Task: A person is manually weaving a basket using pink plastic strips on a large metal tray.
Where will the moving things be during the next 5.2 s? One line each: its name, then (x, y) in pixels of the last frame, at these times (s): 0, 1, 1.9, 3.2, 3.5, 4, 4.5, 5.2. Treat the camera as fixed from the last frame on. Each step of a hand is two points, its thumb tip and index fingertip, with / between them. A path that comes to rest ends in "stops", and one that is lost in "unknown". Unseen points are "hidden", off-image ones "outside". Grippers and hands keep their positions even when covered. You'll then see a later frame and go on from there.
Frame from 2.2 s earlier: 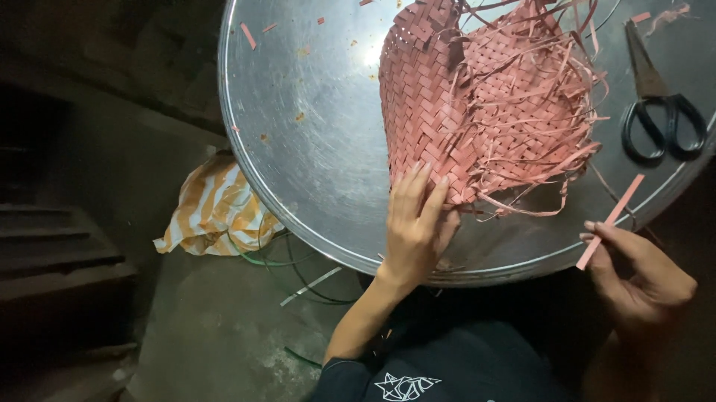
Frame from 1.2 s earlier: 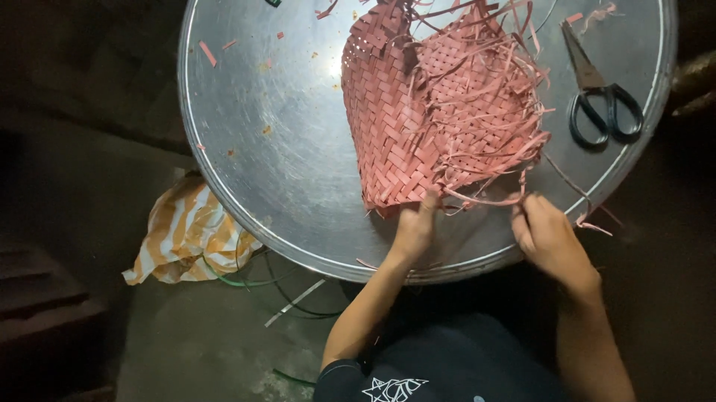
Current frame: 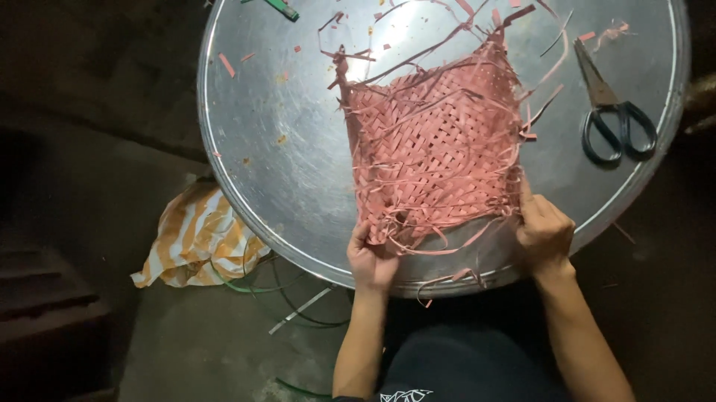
pink woven basket: (436, 151) (427, 147) (422, 149) (465, 136) stops
short pink plastic strip: hidden hidden hidden hidden (624, 252) (517, 188) (486, 203) (475, 179)
left hand: (372, 225)/(375, 204) (357, 212)/(375, 195) (341, 218)/(374, 193) (447, 227)/(443, 199) (444, 236)/(439, 208) (435, 219)/(438, 205) (439, 215)/(441, 203) (444, 217)/(441, 203)
right hand: (523, 205)/(520, 176) (509, 197)/(513, 177) (500, 206)/(505, 184) (642, 243)/(634, 228) (669, 251)/(637, 213) (477, 205)/(475, 193) (449, 211)/(453, 207) (450, 197)/(462, 197)

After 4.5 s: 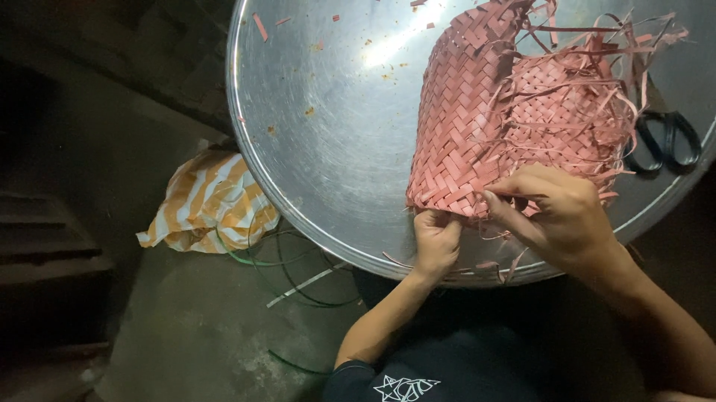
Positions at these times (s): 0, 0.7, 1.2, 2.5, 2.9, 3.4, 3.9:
short pink plastic strip: (526, 197) (513, 172) (497, 162) (496, 192) (548, 175) (535, 189) (526, 207)
left hand: (465, 207)/(469, 195) (470, 209)/(469, 195) (468, 212)/(470, 195) (483, 213)/(484, 208) (476, 212)/(476, 196) stops
right hand: (485, 200)/(489, 197) (484, 188)/(496, 189) (480, 192)/(502, 200) (482, 206)/(495, 205) (500, 184)/(499, 184) (491, 196)/(495, 194) (488, 196)/(495, 198)

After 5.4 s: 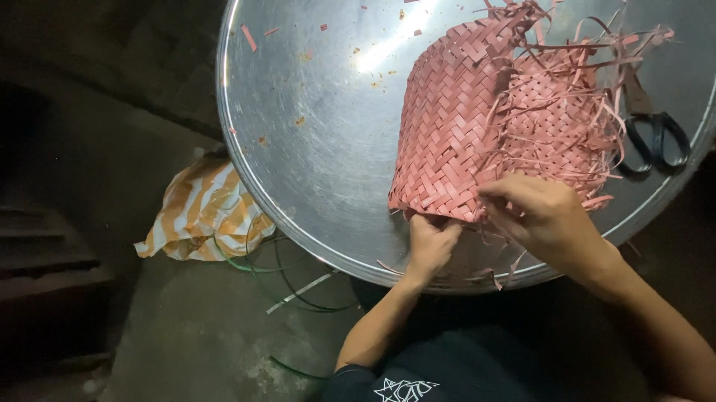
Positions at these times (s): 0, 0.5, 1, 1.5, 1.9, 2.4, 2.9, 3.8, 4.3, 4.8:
left hand: (461, 216)/(464, 199) (466, 245)/(462, 241) (472, 246)/(466, 239) (467, 239)/(464, 232) (466, 239)/(469, 230) (468, 235)/(454, 234) (470, 231)/(466, 224) (474, 236)/(469, 238) (474, 240)/(472, 237) (470, 232)/(468, 222)
right hand: (482, 207)/(480, 198) (478, 209)/(470, 198) (495, 223)/(473, 200) (492, 227)/(472, 207) (488, 237)/(478, 220) (487, 233)/(474, 221) (481, 234)/(472, 213) (490, 239)/(481, 236) (490, 233)/(486, 235) (485, 235)/(476, 223)

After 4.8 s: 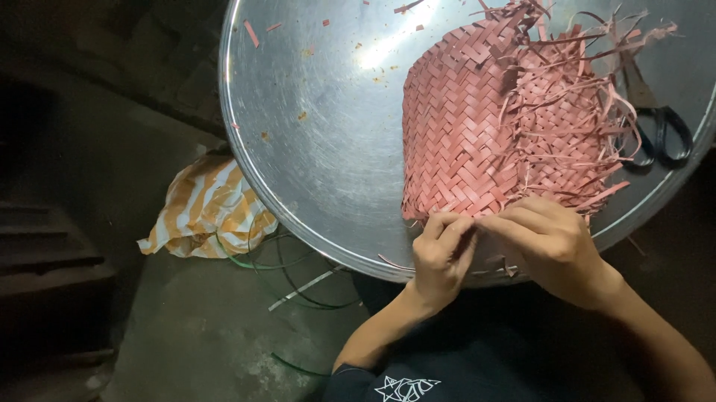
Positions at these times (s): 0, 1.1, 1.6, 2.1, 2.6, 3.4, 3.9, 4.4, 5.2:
left hand: (475, 228)/(474, 217) (475, 223)/(471, 208) (471, 219)/(468, 211) (462, 214)/(466, 203) (471, 231)/(477, 214) (472, 235)/(462, 239) (476, 232)/(459, 245) (472, 238)/(464, 242) (408, 208)/(401, 177)
right hand: (491, 231)/(482, 219) (498, 217)/(489, 213) (491, 223)/(484, 212) (495, 218)/(480, 205) (486, 225)/(486, 213) (479, 219)/(499, 222) (480, 210)/(498, 226) (493, 222)/(513, 231) (601, 258)/(611, 235)

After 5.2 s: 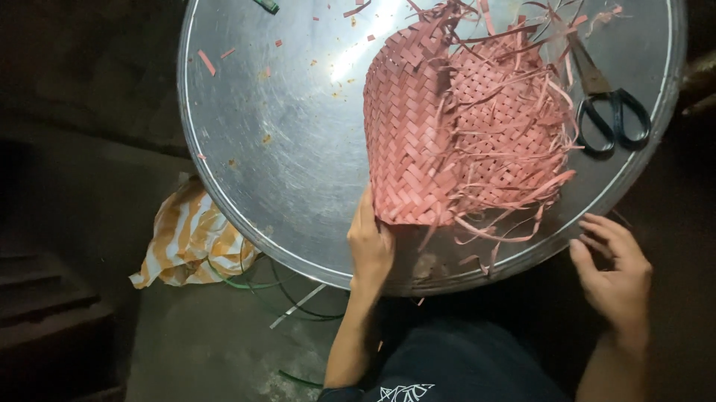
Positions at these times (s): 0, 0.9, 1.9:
pink woven basket: (461, 128) (372, 136) (377, 98)
left hand: (380, 217)/(369, 186) (338, 217)/(335, 199) (358, 202)/(331, 173)
right hand: (574, 246)/(581, 222) (561, 245)/(568, 224) (551, 197)/(557, 178)

